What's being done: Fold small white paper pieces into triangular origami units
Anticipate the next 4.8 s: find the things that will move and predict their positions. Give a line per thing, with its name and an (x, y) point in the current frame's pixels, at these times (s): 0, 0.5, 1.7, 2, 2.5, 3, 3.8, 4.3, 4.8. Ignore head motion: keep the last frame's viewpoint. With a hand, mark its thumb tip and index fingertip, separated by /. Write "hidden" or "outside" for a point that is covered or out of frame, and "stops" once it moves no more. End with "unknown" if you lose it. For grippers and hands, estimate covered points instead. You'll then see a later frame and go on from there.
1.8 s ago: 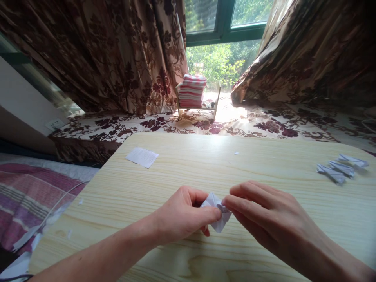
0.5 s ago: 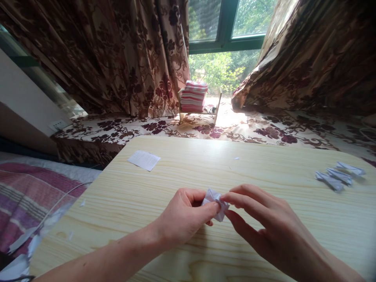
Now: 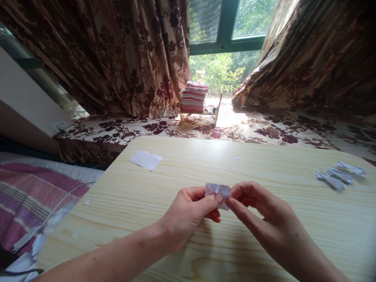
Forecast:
small folded white paper: (218, 196) (226, 192) (237, 194) (235, 193) (235, 194) (236, 193) (234, 193) (236, 193) (234, 196)
left hand: (228, 196)/(231, 202) (207, 149)/(209, 152) (229, 187)/(236, 190) (233, 185)/(237, 189) (233, 184)/(235, 188) (236, 185)/(235, 187) (232, 184)/(236, 188) (233, 185)/(238, 193) (230, 187)/(238, 194)
right hand: (228, 201)/(229, 204) (234, 187)/(233, 196) (238, 185)/(234, 193) (237, 185)/(232, 194) (237, 184)/(232, 191) (239, 185)/(234, 191) stops

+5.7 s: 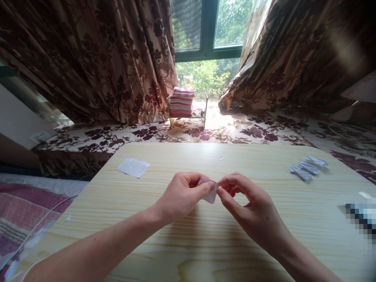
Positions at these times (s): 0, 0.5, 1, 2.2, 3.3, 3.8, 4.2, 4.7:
small folded white paper: (208, 190) (208, 187) (208, 190) (209, 194) (217, 187) (214, 186) (207, 181) (208, 183)
left hand: (217, 184)/(217, 191) (214, 192)/(217, 197) (214, 194)/(213, 202) (216, 192)/(209, 207) (214, 181)/(212, 193) (216, 185)/(216, 194) (214, 187)/(215, 191) (213, 188)/(214, 195)
right hand: (220, 190)/(219, 190) (220, 187)/(219, 192) (218, 190)/(218, 198) (219, 190)/(219, 197) (227, 181)/(227, 193) (224, 183)/(224, 199) (226, 185)/(221, 179) (221, 193)/(212, 187)

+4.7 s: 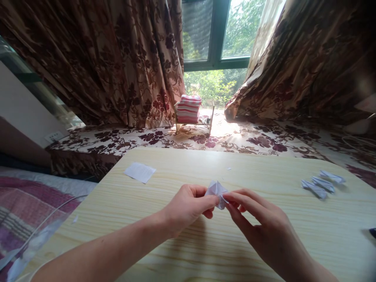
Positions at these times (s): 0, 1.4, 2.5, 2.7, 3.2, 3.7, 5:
small folded white paper: (216, 194) (214, 195) (219, 202) (218, 199) (220, 211) (221, 206) (219, 205)
left hand: (222, 200)/(223, 208) (222, 200)/(219, 211) (228, 207)/(226, 212) (228, 201)/(227, 208) (224, 205)/(220, 214) (226, 203)/(223, 211) (226, 207)/(222, 219)
right hand: (230, 206)/(221, 199) (229, 212)/(214, 207) (224, 203)/(226, 220) (230, 197)/(231, 217) (231, 200)/(231, 211) (230, 205)/(228, 209) (223, 201)/(223, 207)

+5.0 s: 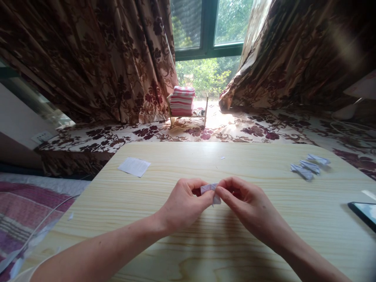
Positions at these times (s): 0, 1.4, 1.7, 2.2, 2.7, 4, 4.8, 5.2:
small folded white paper: (211, 193) (213, 199) (210, 184) (209, 184) (215, 192) (213, 190) (217, 183) (211, 186)
left hand: (218, 193)/(214, 205) (224, 194)/(220, 204) (216, 182)/(215, 186) (215, 181)/(214, 181) (220, 190)/(222, 195) (219, 189)/(218, 197) (215, 181)/(215, 194) (218, 189)/(220, 195)
right hand: (215, 189)/(216, 194) (219, 189)/(221, 203) (226, 180)/(223, 195) (217, 190)/(216, 200) (223, 184)/(222, 197) (218, 189)/(218, 200) (223, 182)/(224, 197) (223, 181)/(221, 198)

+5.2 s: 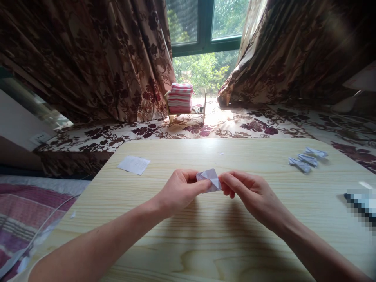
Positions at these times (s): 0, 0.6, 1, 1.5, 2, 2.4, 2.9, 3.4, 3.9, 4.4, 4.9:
small folded white paper: (209, 180) (213, 170) (207, 174) (208, 176) (209, 177) (215, 187) (209, 185) (210, 190) stops
left hand: (216, 184)/(219, 189) (215, 174)/(221, 183) (211, 173)/(216, 183) (213, 176)/(215, 187) (215, 179)/(216, 189) (209, 172)/(218, 177) (213, 178)/(215, 188) (216, 182)/(217, 194) (214, 185)/(213, 202) (215, 189)/(215, 204) (215, 190)/(213, 207)
right hand: (221, 176)/(220, 192) (228, 181)/(220, 179) (222, 188)/(212, 181) (220, 189)/(212, 189) (219, 188)/(214, 191) (224, 174)/(224, 188) (223, 185)/(217, 181) (225, 190)/(215, 190) (221, 190)/(217, 194) (222, 189)/(219, 194) (221, 190)/(221, 196)

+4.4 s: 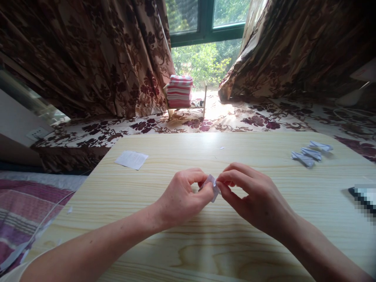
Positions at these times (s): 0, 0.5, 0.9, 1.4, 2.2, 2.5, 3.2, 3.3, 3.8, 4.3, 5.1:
small folded white paper: (211, 188) (210, 185) (208, 184) (209, 186) (207, 182) (206, 182) (204, 182) (204, 182) (204, 178) (208, 181) (213, 192)
left hand: (214, 184)/(214, 199) (215, 185)/(212, 202) (213, 185)/(213, 198) (214, 185)/(216, 198) (214, 184)/(213, 194) (215, 185)/(215, 193) (210, 188)/(211, 194) (211, 187)/(211, 193) (211, 178)/(211, 189) (215, 179)/(217, 190) (222, 190)/(221, 201)
right hand: (221, 184)/(219, 189) (220, 185)/(221, 191) (219, 183)/(220, 191) (217, 180)/(220, 194) (219, 182)/(219, 189) (219, 184)/(217, 189) (219, 188)/(214, 196) (219, 188)/(213, 196) (217, 178)/(215, 186) (215, 180)/(218, 192) (214, 182)/(218, 193)

